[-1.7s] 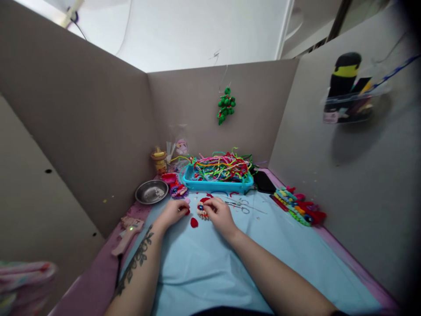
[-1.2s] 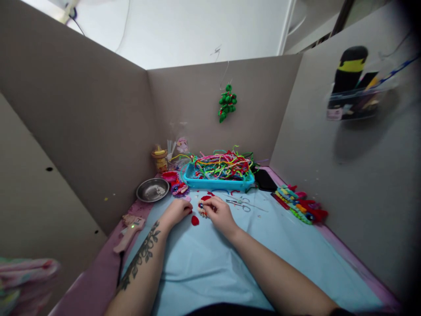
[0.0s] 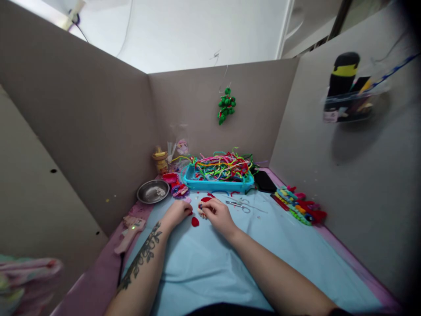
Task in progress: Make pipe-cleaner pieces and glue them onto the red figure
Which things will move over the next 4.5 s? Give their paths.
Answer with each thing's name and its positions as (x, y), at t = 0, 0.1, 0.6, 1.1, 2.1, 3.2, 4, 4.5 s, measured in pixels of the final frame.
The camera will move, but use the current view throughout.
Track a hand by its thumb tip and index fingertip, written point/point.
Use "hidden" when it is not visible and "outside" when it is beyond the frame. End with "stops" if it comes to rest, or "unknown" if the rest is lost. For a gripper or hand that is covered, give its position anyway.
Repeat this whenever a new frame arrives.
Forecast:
red teardrop pipe-cleaner piece: (191, 212) (191, 212) (195, 200) (202, 204) (184, 219) (190, 214) (195, 203) (201, 204)
left hand: (189, 211)/(192, 215) (189, 212)/(192, 215) (195, 199)/(194, 198) (200, 201)/(198, 201) (182, 211)/(183, 214) (194, 218)/(196, 215) (193, 201)/(190, 203) (200, 205)/(198, 204)
right hand: (205, 208)/(201, 210) (205, 208)/(201, 210) (205, 207)/(202, 201) (206, 206)/(203, 204) (208, 204)/(205, 206) (203, 222)/(201, 226) (206, 206)/(202, 203) (207, 206)/(203, 203)

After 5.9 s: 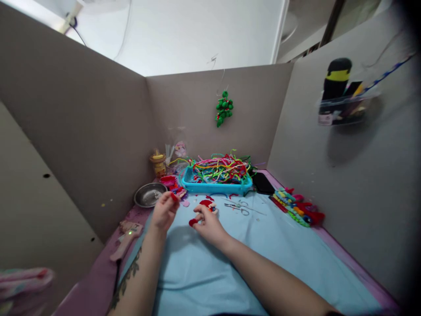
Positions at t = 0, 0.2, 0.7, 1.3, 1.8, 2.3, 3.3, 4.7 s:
red teardrop pipe-cleaner piece: (175, 198) (141, 190) (188, 226) (190, 228) (191, 231) (193, 233) (196, 216) (194, 222)
red teardrop pipe-cleaner piece: (193, 222) (204, 208) (198, 215) (201, 223) (200, 232) stops
left hand: (170, 197)/(170, 196) (148, 189)/(147, 190) (188, 220)/(190, 218) (187, 224)/(191, 224) (188, 227)/(194, 228) (189, 231)/(194, 230) (195, 214)/(195, 217) (195, 216)/(191, 221)
right hand: (195, 225)/(194, 213) (205, 211)/(206, 203) (202, 219)/(200, 207) (203, 220)/(199, 215) (204, 222)/(198, 224) (201, 227)/(195, 228) (200, 218)/(202, 213) (212, 203)/(213, 209)

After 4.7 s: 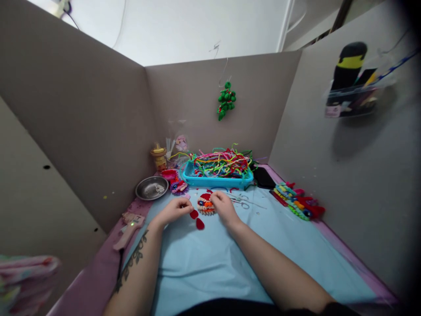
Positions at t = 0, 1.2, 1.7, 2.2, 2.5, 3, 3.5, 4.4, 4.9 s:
red teardrop pipe-cleaner piece: (194, 214) (193, 206) (192, 220) (191, 224) stops
red teardrop pipe-cleaner piece: (200, 225) (200, 225) (200, 225) (200, 225) (201, 223) (200, 223) (200, 222) (201, 214) (199, 217)
left hand: (195, 209)/(192, 214) (190, 206)/(192, 204) (190, 213)/(194, 214) (190, 219)/(195, 221) (189, 217)/(193, 217) (188, 219)/(193, 219) (189, 225)/(192, 221) (200, 209)/(200, 213) (198, 209)/(198, 216)
right hand: (213, 196)/(213, 202) (201, 207)/(207, 204) (206, 219)/(201, 218) (202, 223)/(198, 225) (205, 213)/(201, 216) (204, 221)/(197, 219) (204, 227)/(195, 221) (201, 219)/(201, 218) (211, 201)/(206, 202)

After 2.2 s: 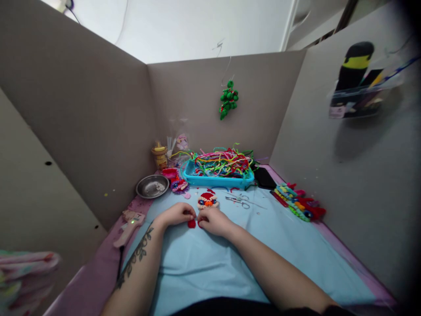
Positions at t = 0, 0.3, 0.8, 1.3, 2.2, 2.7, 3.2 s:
red teardrop pipe-cleaner piece: (200, 224) (201, 222) (201, 222) (201, 221) (202, 213) (200, 216) (200, 218)
left hand: (191, 218)/(195, 220) (190, 215)/(194, 216) (189, 218)/(193, 217) (189, 223)/(193, 220) (201, 208)/(201, 212) (199, 208)/(198, 215) (191, 215)/(192, 213)
right hand: (202, 222)/(198, 224) (206, 212)/(201, 215) (205, 220)/(197, 218) (204, 226)/(196, 220) (201, 218)/(202, 217) (212, 200)/(207, 201) (205, 214)/(200, 216)

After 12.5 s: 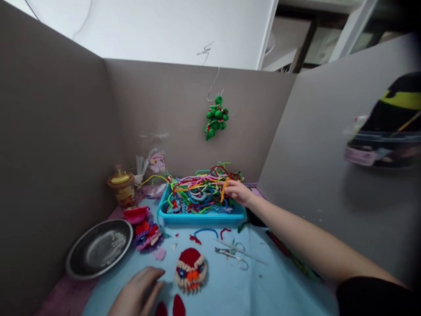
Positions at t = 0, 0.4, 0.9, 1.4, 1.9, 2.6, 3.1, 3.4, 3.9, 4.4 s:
orange pipe cleaner: (224, 190) (206, 234) (185, 280) (193, 299) outside outside outside outside outside outside
left hand: (163, 283)/(167, 276) (177, 296)/(180, 277) (170, 299)/(169, 283) (178, 314)/(177, 297) (177, 309)/(177, 302) (173, 314)/(174, 293) outside outside outside outside
right hand: (224, 190)/(222, 190) (207, 236)/(208, 232) (189, 287)/(190, 286) (198, 295)/(193, 277) (199, 308)/(195, 315) (194, 309)/outside outside outside outside outside

